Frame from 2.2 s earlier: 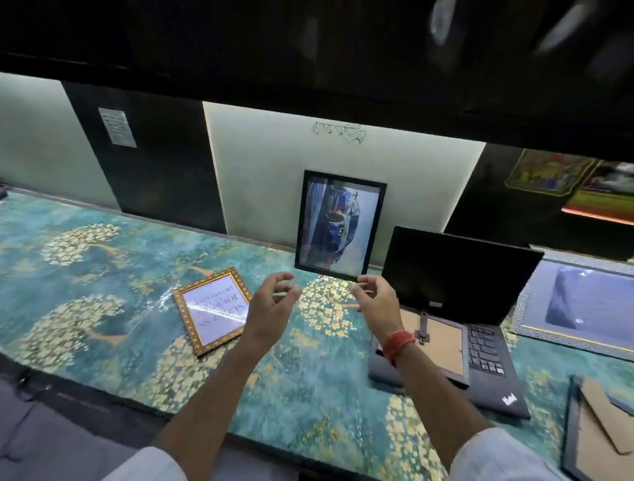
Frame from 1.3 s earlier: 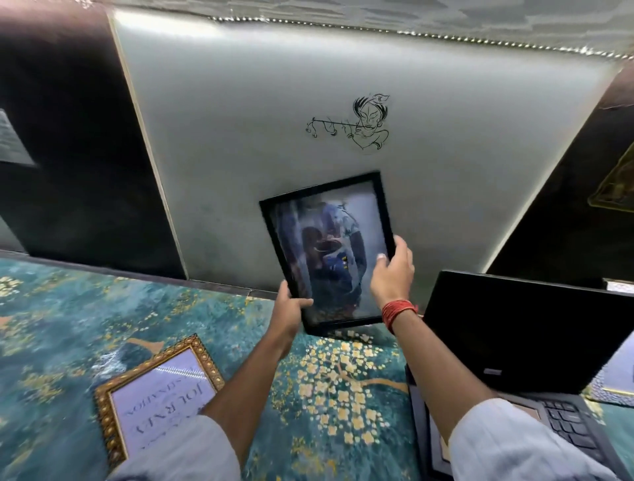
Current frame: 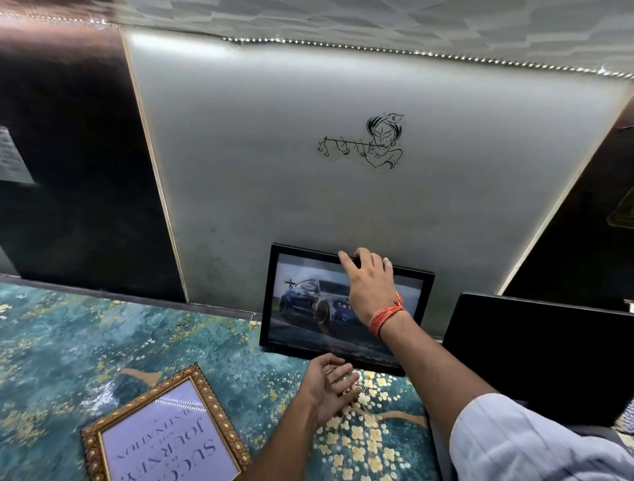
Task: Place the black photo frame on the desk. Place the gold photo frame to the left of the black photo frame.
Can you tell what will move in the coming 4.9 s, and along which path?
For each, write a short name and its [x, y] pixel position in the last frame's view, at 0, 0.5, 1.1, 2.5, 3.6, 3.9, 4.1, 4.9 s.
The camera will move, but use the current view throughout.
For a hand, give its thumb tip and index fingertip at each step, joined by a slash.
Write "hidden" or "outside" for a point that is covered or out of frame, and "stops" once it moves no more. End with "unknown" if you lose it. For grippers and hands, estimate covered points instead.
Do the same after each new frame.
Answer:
gold photo frame with 'Success' quote: [163, 444] [163, 444] [163, 444] [182, 339] [216, 294] [222, 286] [222, 288] [222, 293]
left hand: [344, 365]/[351, 367] [348, 351]/[356, 352] [250, 358]/[226, 328] [131, 321]/[148, 308] unknown
right hand: [363, 280]/[345, 246] [361, 291]/[346, 251] [324, 365]/[341, 335] [176, 297]/[178, 277] unknown

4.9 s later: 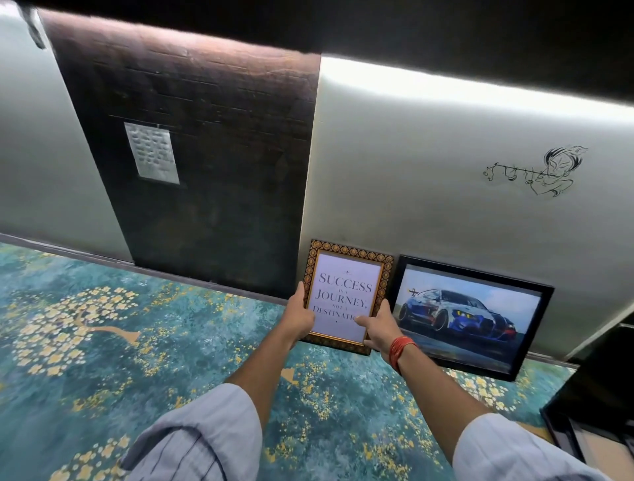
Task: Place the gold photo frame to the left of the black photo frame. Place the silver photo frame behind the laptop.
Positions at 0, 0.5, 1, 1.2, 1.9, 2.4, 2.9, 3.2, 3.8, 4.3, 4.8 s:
left hand: [307, 319]/[303, 281] [316, 325]/[312, 285] [438, 321]/[418, 291] [594, 368]/[563, 330] outside outside outside outside outside outside outside
right hand: [354, 317]/[376, 299] [364, 308]/[379, 282] [458, 323]/[464, 306] [617, 368]/[613, 344] outside outside outside outside outside outside outside

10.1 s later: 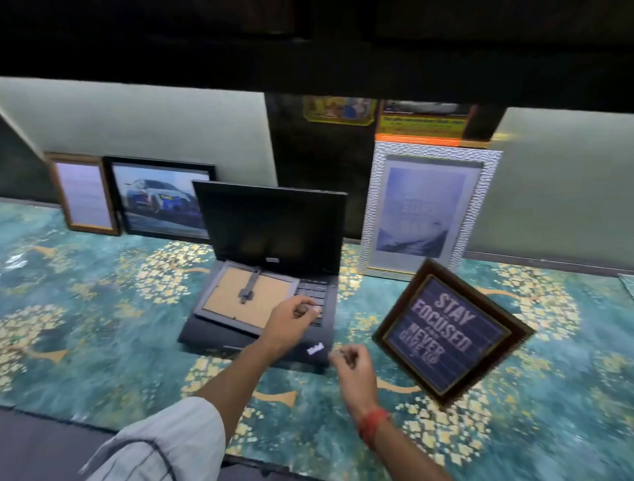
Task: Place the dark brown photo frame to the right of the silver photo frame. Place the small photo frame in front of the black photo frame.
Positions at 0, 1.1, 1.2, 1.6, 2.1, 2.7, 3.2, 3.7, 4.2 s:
small 'Great Things' photo frame: [248, 297] [248, 297] [248, 290] [246, 287] [204, 281] [59, 308] [83, 293] [98, 284] [99, 286]
left hand: [318, 310]/[317, 308] [185, 302]/[185, 291] [190, 307]/[190, 293] [194, 306]/[195, 295] [152, 290]/[160, 290] [22, 297]/[29, 296] [42, 282]/[47, 281] [47, 269]/[65, 268] [57, 278]/[68, 276]
right hand: [332, 355]/[340, 355] [237, 326]/[243, 309] [236, 323]/[242, 306] [238, 318]/[234, 309] [200, 308]/[195, 296] [18, 281]/[47, 289] [79, 288]/[74, 294] [82, 261]/[115, 276] [83, 249]/[118, 252]

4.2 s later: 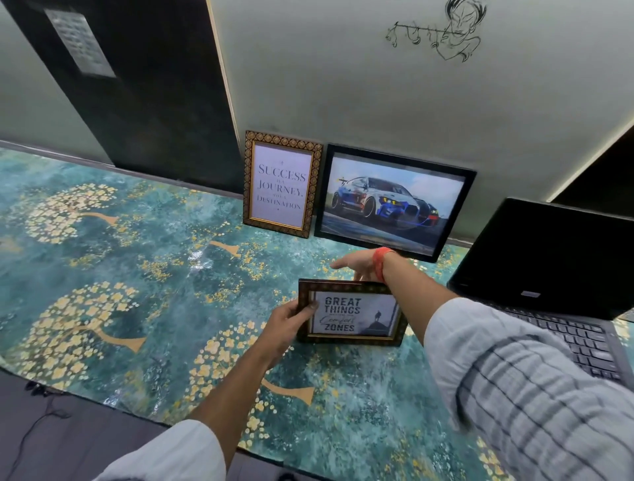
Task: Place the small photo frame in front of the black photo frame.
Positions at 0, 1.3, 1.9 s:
small 'Great Things' photo frame: [352, 313] [360, 313] [437, 390]
left hand: [316, 303]/[324, 300] [325, 305]/[312, 293] [559, 247]/[547, 222]
right hand: [330, 265]/[347, 267] [404, 292]/[418, 280] outside

